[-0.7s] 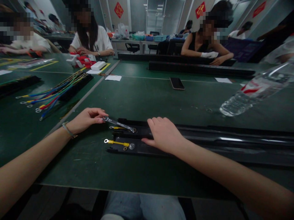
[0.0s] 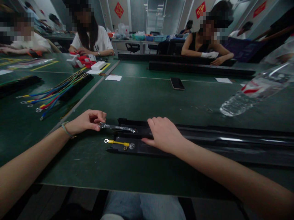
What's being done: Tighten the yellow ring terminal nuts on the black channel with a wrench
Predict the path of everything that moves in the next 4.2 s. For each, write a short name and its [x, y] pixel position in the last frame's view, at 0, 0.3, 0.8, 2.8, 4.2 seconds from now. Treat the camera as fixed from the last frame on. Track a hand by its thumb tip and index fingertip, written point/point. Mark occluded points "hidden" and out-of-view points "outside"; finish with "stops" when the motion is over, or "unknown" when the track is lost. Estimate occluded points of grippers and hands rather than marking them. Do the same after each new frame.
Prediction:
left hand: [101, 129]/[102, 124] [100, 134]/[100, 128] [106, 119]/[108, 116] [104, 127]/[103, 122] [105, 122]/[107, 118]

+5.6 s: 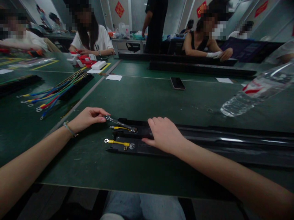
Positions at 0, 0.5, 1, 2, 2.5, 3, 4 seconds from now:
silver ratchet wrench: [120, 123] [117, 130] [117, 130] [117, 130] [119, 126] stops
left hand: [107, 120]/[110, 116] [101, 136]/[101, 128] unknown

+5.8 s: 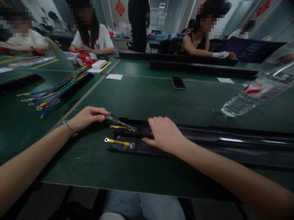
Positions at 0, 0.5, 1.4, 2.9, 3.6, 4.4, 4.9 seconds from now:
silver ratchet wrench: [121, 123] [121, 123] [122, 124] [118, 130] [121, 124] stops

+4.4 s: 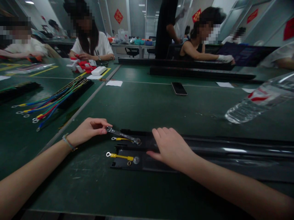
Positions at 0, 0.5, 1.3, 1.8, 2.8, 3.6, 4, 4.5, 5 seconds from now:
silver ratchet wrench: [124, 135] [124, 134] [120, 142] [124, 135] [121, 143] [124, 135] [121, 140] [120, 142] [123, 136]
left hand: [108, 133]/[110, 131] [108, 130]/[111, 126] [101, 147]/[103, 140] [107, 129]/[113, 126] [102, 148]/[104, 142] [107, 132]/[111, 129] [104, 143]/[105, 138] [102, 148]/[103, 143] [106, 134]/[111, 131]

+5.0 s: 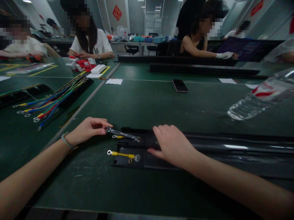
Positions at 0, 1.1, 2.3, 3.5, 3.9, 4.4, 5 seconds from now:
silver ratchet wrench: [124, 134] [121, 140] [125, 132] [122, 136] [125, 132] [121, 139] [124, 134]
left hand: [107, 132]/[111, 129] [102, 146]/[105, 140] [110, 128]/[114, 123] [105, 136]/[107, 134] [109, 128]/[114, 125] [103, 143]/[104, 138] [107, 132]/[110, 129]

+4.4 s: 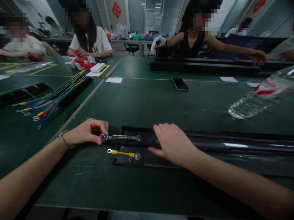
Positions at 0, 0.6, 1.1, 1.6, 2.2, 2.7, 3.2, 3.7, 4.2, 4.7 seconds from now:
silver ratchet wrench: [121, 138] [124, 133] [125, 132] [122, 137] [123, 134] [124, 133] [121, 139] [121, 138] [123, 134] [122, 135]
left hand: [104, 142]/[105, 137] [107, 130]/[110, 128] [108, 127]/[113, 124] [105, 139]/[105, 136] [107, 134]/[108, 131] [107, 130]/[111, 126] [101, 146]/[105, 141] [102, 143]/[106, 139] [106, 132]/[110, 130] [106, 136]/[108, 132]

